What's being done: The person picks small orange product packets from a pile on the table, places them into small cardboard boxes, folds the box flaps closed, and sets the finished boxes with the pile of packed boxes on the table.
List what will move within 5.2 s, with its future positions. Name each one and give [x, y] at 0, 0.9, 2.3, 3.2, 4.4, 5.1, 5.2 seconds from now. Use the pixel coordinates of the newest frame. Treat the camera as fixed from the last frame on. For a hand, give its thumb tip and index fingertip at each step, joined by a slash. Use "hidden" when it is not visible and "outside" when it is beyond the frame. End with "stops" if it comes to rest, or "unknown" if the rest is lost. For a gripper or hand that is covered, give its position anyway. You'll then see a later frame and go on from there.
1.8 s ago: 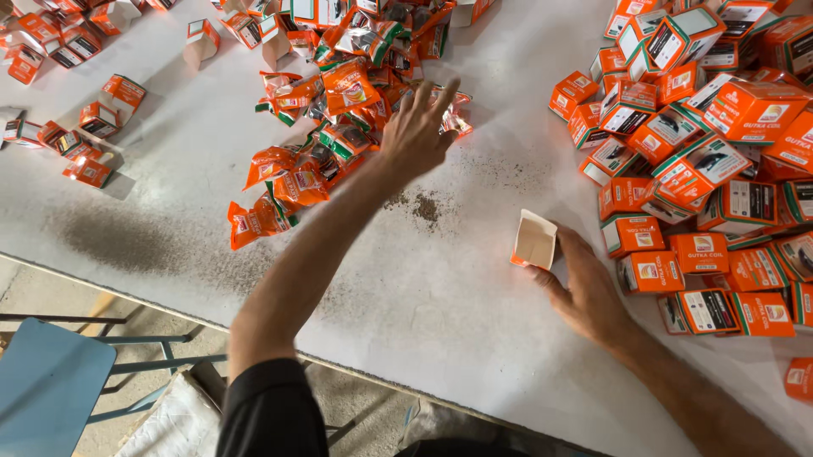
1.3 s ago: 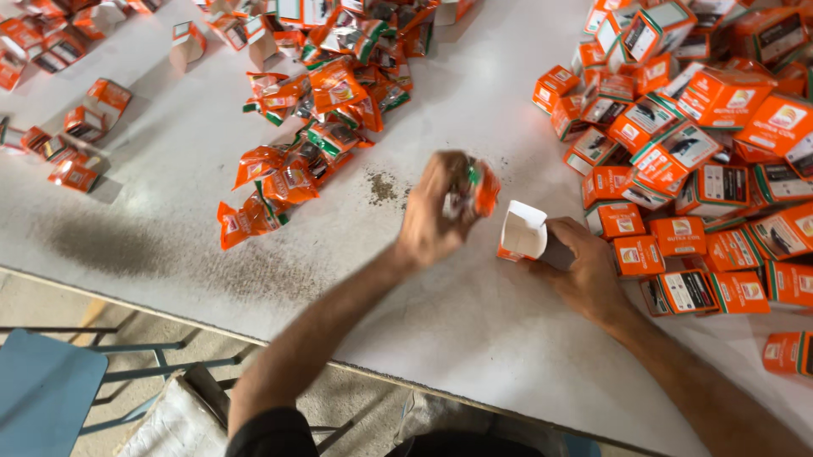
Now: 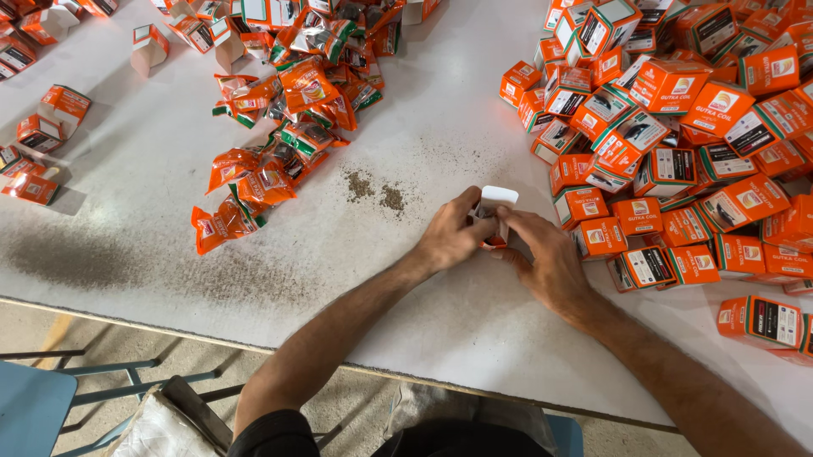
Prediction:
small orange cardboard box: [493, 218] [495, 230] [649, 104] hidden hidden hidden hidden
pile of orange boxes: [673, 140] [673, 140] [714, 140] [698, 109] [652, 108] stops
left hand: [490, 217]/[491, 210] [492, 252]/[498, 226] [618, 281]/[593, 153] [589, 136]/[532, 84] [434, 10]/outside outside [589, 3]/outside
right hand: [497, 254]/[502, 210] [499, 250]/[524, 222] [811, 297]/outside [613, 296]/[660, 255] [518, 229]/[512, 201] [501, 235]/[500, 195] [503, 234]/[501, 196]

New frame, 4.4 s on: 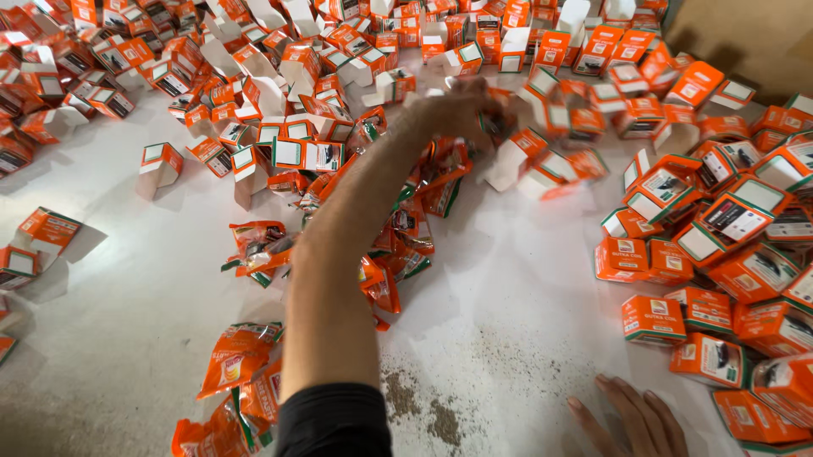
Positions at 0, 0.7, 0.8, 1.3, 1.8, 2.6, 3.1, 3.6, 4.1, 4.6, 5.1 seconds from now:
small orange cardboard box: hidden hidden hidden [381, 346] outside outside outside outside outside outside outside
orange product packet: hidden hidden hidden hidden outside [391, 389] outside outside outside outside hidden
left hand: [484, 150]/[502, 119] [679, 128]/[668, 68] [660, 158]/[654, 108] [469, 270]/[472, 241] outside [360, 396]/[419, 379] outside outside outside/[548, 427] outside outside
right hand: [586, 435]/[580, 400] outside/[571, 407] outside/[573, 407] [581, 454]/[577, 395] outside/[579, 393] outside outside outside outside outside outside

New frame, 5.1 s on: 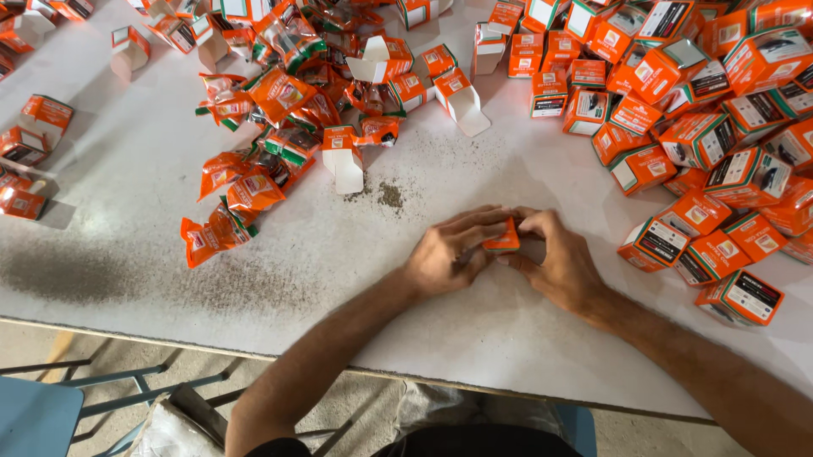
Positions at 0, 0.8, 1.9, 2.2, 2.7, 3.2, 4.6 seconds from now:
small orange cardboard box: [502, 236] [566, 153] [574, 145] stops
small orange cardboard box: [340, 154] [338, 143] [498, 222] [503, 213] [494, 218] [493, 219] [501, 212]
orange product packet: [377, 131] [377, 131] [448, 189] [499, 227] [492, 223] [490, 223] hidden
left hand: [492, 257]/[506, 227] [391, 188]/[372, 160] [452, 211]/[450, 177] [496, 245]/[504, 208] [489, 220]/[473, 187] [475, 214]/[487, 211] [489, 255]/[499, 215]
right hand: [504, 257]/[520, 222] [531, 206]/[549, 160] [494, 256]/[504, 217] [499, 256]/[504, 218] [495, 252]/[508, 207] [506, 249]/[501, 216] [524, 228]/[518, 218]

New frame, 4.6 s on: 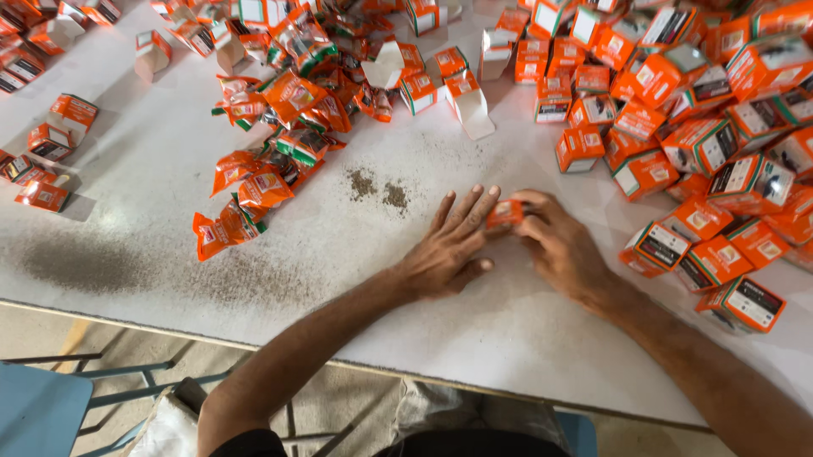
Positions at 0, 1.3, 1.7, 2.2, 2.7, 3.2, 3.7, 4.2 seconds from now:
small orange cardboard box: [504, 215] [597, 197] stops
small orange cardboard box: [467, 100] [475, 103] [520, 197] [514, 207] [506, 202] [502, 205] [499, 210] [498, 215]
orange product packet: [372, 103] [372, 103] [372, 103] [396, 88] [499, 219] [502, 210] [494, 211] hidden
left hand: [492, 256]/[502, 217] [473, 91]/[489, 55] [494, 184]/[492, 182] [419, 103]/[404, 82] [494, 232]/[506, 204] [498, 211]/[494, 188] [493, 211]/[496, 200] [491, 207]/[501, 187]
right hand: [527, 231]/[521, 220] [508, 228]/[523, 178] [513, 229]/[539, 170] [510, 238]/[519, 183] [505, 246]/[509, 203] [497, 245]/[505, 198] [504, 244]/[510, 201] [498, 243]/[508, 215]

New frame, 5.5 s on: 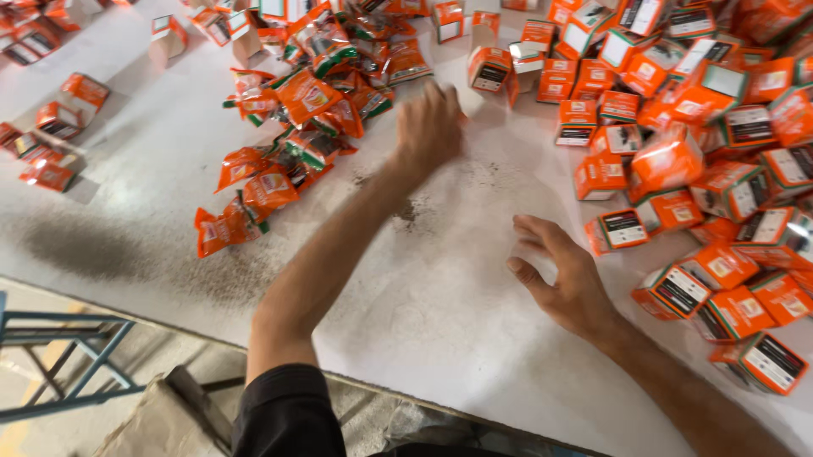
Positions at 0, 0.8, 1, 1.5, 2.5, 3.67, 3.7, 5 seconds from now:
small orange cardboard box: [451, 112] [475, 262] [484, 253] [499, 244] [496, 244] [496, 260] [496, 260] [630, 161]
orange product packet: [227, 228] [291, 223] [388, 217] [497, 248] [492, 247] hidden hidden hidden
small orange cardboard box: [489, 69] [489, 69] [489, 69] [489, 69] [489, 69] [489, 69] [489, 69] [496, 244]
left hand: [454, 128]/[452, 97] [289, 234]/[283, 206] [398, 245]/[386, 211] [500, 267]/[493, 240] [481, 233]/[487, 235] [485, 263]/[486, 251] [486, 266]/[489, 254] [387, 220]/[402, 195]
right hand: [517, 261]/[528, 216] [492, 272]/[501, 232] [495, 273]/[508, 232] [495, 275]/[508, 231] [503, 269]/[501, 238] [499, 272]/[506, 241] [500, 272]/[506, 240] [492, 271]/[521, 213]

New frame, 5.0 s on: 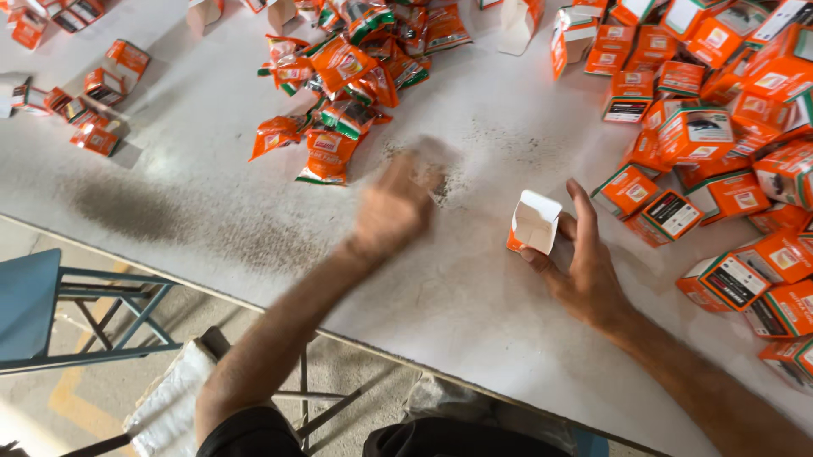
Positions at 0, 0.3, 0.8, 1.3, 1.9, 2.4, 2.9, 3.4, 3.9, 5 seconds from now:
small orange cardboard box: [533, 225] [518, 228] [539, 235] [522, 232] [512, 228] [516, 236] [515, 238] [519, 234] [517, 220] hidden
orange product packet: [328, 156] [349, 155] [532, 236] [533, 236] [510, 233] hidden hidden hidden hidden hidden
small orange cardboard box: [517, 23] [517, 23] [517, 23] [517, 23] [517, 23] [517, 23] [517, 23] [517, 23] [517, 23] [538, 228]
left hand: [419, 195]/[436, 169] [355, 169]/[343, 145] [504, 263]/[523, 252] [528, 233]/[516, 210] [502, 239]/[519, 216] [513, 238]/[526, 212] [512, 260]/[519, 238] [505, 262]/[511, 251] [514, 255]/[515, 235] [470, 218]/[491, 201]
right hand: [527, 253]/[561, 193] [514, 259]/[527, 216] [525, 265]/[529, 228] [517, 268]/[524, 224] [538, 265]/[524, 221] [526, 262]/[533, 232] [525, 260]/[533, 228] [527, 265]/[533, 253] [554, 258]/[540, 237] [522, 259]/[537, 209]

